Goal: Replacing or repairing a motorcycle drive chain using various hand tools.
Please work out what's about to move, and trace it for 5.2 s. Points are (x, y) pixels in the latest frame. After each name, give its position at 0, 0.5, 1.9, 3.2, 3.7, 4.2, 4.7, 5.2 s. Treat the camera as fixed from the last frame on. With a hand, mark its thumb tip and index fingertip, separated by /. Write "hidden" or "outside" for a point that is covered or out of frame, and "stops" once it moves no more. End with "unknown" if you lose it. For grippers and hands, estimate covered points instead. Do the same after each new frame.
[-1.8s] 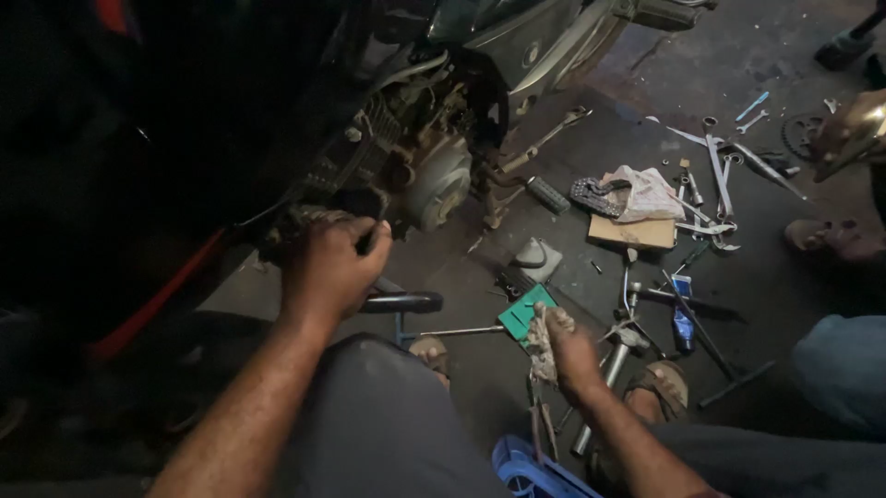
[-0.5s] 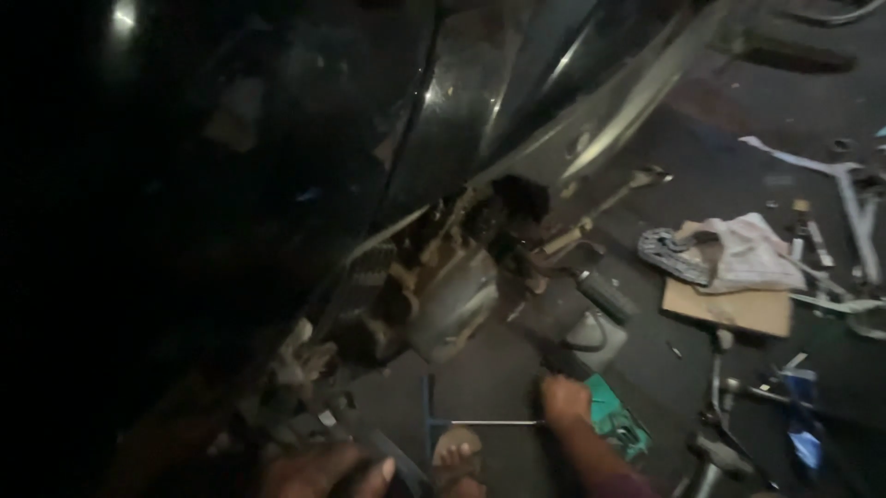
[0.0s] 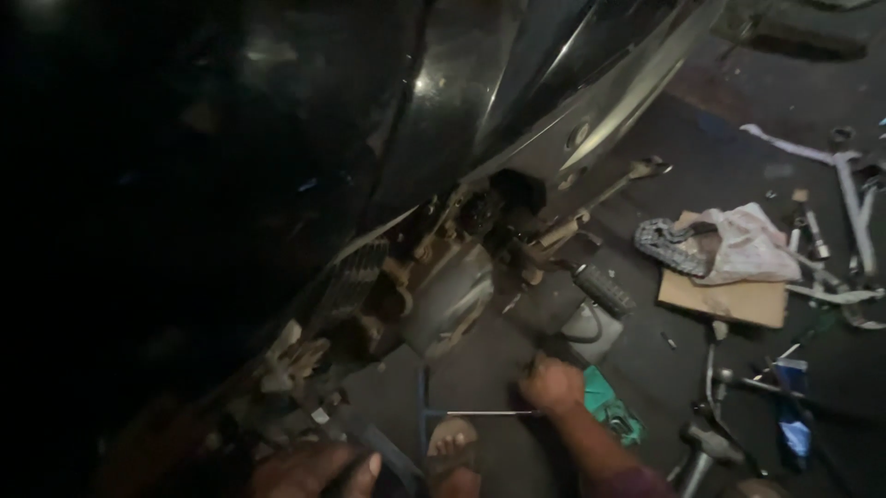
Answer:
left hand: (361, 467)/(349, 459) (461, 480)/(435, 427) (551, 264)/(554, 243) (550, 275)/(548, 241) (535, 267)/(545, 242) (524, 252)/(537, 224) (524, 251)/(536, 238) (528, 252)/(536, 247)
right hand: (525, 379)/(538, 370) (604, 391)/(605, 368) (548, 265)/(546, 240) (537, 246)/(534, 237) (547, 257)/(546, 239) (539, 241)/(542, 241) (539, 255)/(544, 230) (536, 249)/(546, 240)

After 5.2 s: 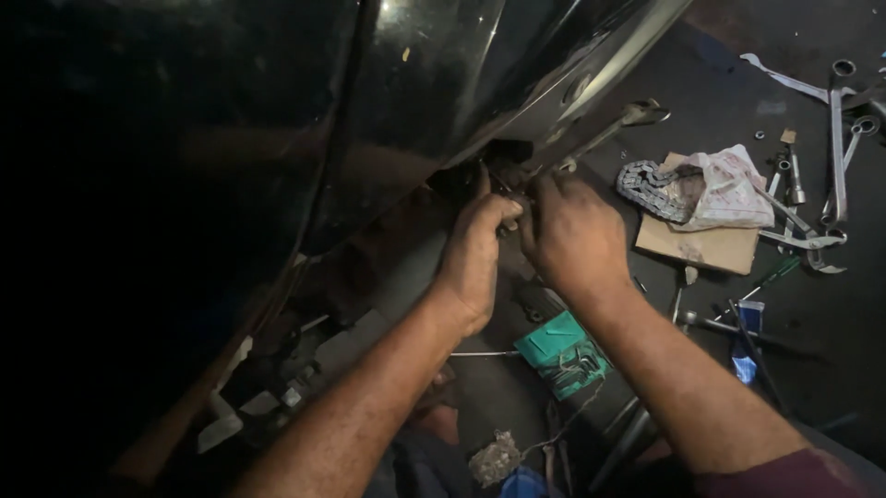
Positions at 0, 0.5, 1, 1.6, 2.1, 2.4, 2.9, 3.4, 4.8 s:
left hand: (510, 206)/(520, 198) (511, 202)/(522, 176) (514, 201)/(529, 161) (513, 206)/(513, 160) (514, 200)/(527, 171) (511, 202)/(523, 170) (516, 204)/(528, 169) (516, 205)/(507, 149) (511, 207)/(519, 161)
right hand: (521, 197)/(534, 187) (517, 210)/(522, 174) (520, 184)/(535, 177) (528, 169)/(533, 186) (526, 173)/(520, 198) (516, 211)/(522, 174) (520, 182)/(524, 190) (525, 172)/(527, 184) (518, 213)/(531, 181)

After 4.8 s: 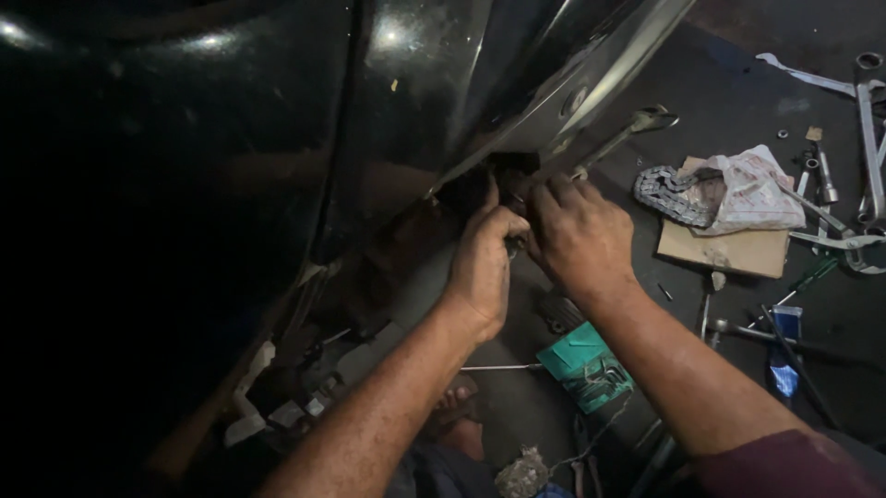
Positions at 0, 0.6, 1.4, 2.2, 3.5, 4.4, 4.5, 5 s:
pliers with pale pink handles: (583, 455) (583, 455) (584, 445) (690, 445) outside outside outside (750, 482)
dirty crumpled rag: (522, 474) (522, 474) (522, 474) (568, 442) (699, 379) (726, 467) (730, 472) (722, 430)
left hand: (518, 217)/(525, 173) (496, 199)/(503, 192) (507, 183)/(514, 182) (503, 183)/(509, 186) (500, 175)/(507, 180) (497, 175)/(504, 176) (498, 177)/(503, 178) (498, 164)/(504, 165)
right hand: (527, 223)/(537, 192) (529, 205)/(535, 192) (565, 452)/(582, 451) (696, 471)/(678, 416) outside outside outside outside/(698, 462)

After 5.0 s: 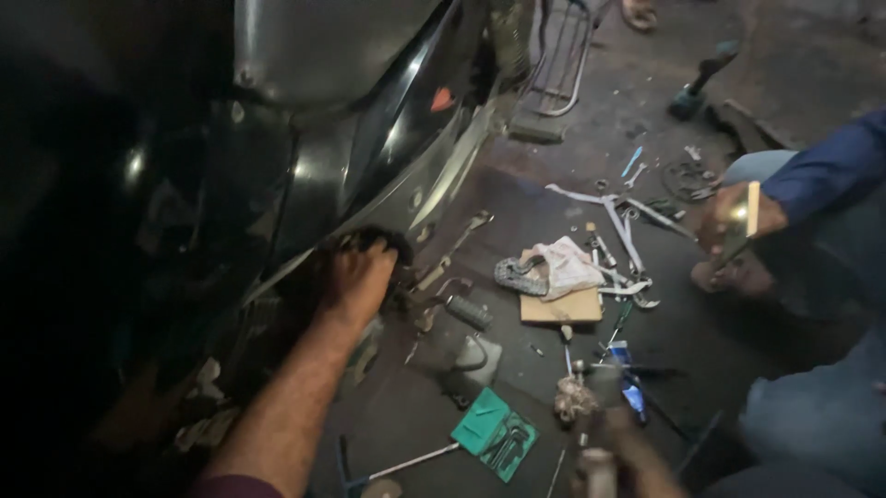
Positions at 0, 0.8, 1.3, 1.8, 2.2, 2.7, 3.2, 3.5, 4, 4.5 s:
pliers with pale pink handles: (599, 429) (517, 365) (482, 288) (466, 287) (461, 292) (464, 292) (463, 299) (460, 296) (460, 301) (458, 308)
dirty crumpled rag: (574, 401) (568, 408) (563, 413) (551, 414) (552, 414) (553, 409) (557, 408) (552, 409) stops
left hand: (383, 260)/(387, 261) (384, 271)/(391, 268) (391, 270)/(394, 271) (389, 271)/(395, 271) (392, 271)/(395, 271) (390, 272)/(394, 271) (388, 270)/(392, 270) (389, 271)/(394, 270) (395, 283)/(398, 264) (440, 311)/(467, 296)
right hand: (604, 444)/(576, 440) (546, 414)/(547, 414) (541, 324)/(501, 281) (530, 319)/(485, 277) (527, 314)/(493, 273) (514, 305)/(507, 273) (515, 326)/(516, 294) (508, 328)/(510, 283) (507, 327)/(508, 293) (504, 337)/(509, 309)

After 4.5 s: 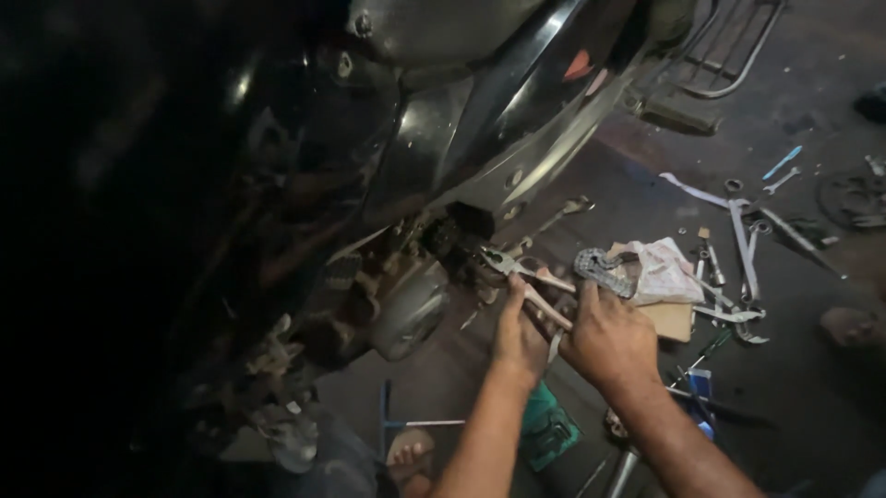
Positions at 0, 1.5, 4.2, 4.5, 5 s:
pliers with pale pink handles: (530, 282) (538, 293) (637, 352) (629, 261) (579, 253)
dirty crumpled rag: (615, 426) hidden (629, 395) (639, 388) (625, 414)
left hand: (510, 281)/(542, 271) (535, 262)/(551, 260) (463, 359)/(455, 370) (529, 312)/(525, 317) (549, 300)/(549, 297)
right hand: (574, 326)/(588, 297) (571, 316)/(580, 304) (680, 403)/(683, 376) (612, 320)/(641, 306) (558, 306)/(579, 297)

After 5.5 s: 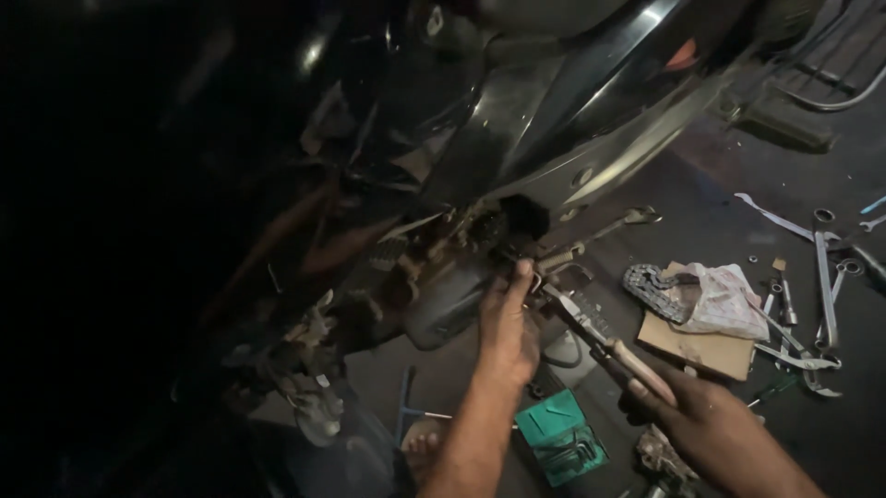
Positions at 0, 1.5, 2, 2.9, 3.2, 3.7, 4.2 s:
pliers with pale pink handles: (612, 346) (578, 304) (580, 301) (572, 308) (573, 306) (572, 305) (579, 312)
dirty crumpled rag: (662, 457) (636, 438) hidden hidden hidden hidden hidden
left hand: (527, 267)/(529, 260) (525, 243)/(529, 236) (525, 253)/(530, 245) (527, 252)/(527, 251) (526, 253)/(557, 250) (602, 300)/(610, 297) (609, 294)/(604, 314)
right hand: (633, 387)/(641, 365) (617, 353)/(615, 301) (623, 350)/(624, 286) (593, 364)/(611, 312) (604, 365)/(621, 323) (594, 362)/(625, 333) (598, 355)/(624, 330)

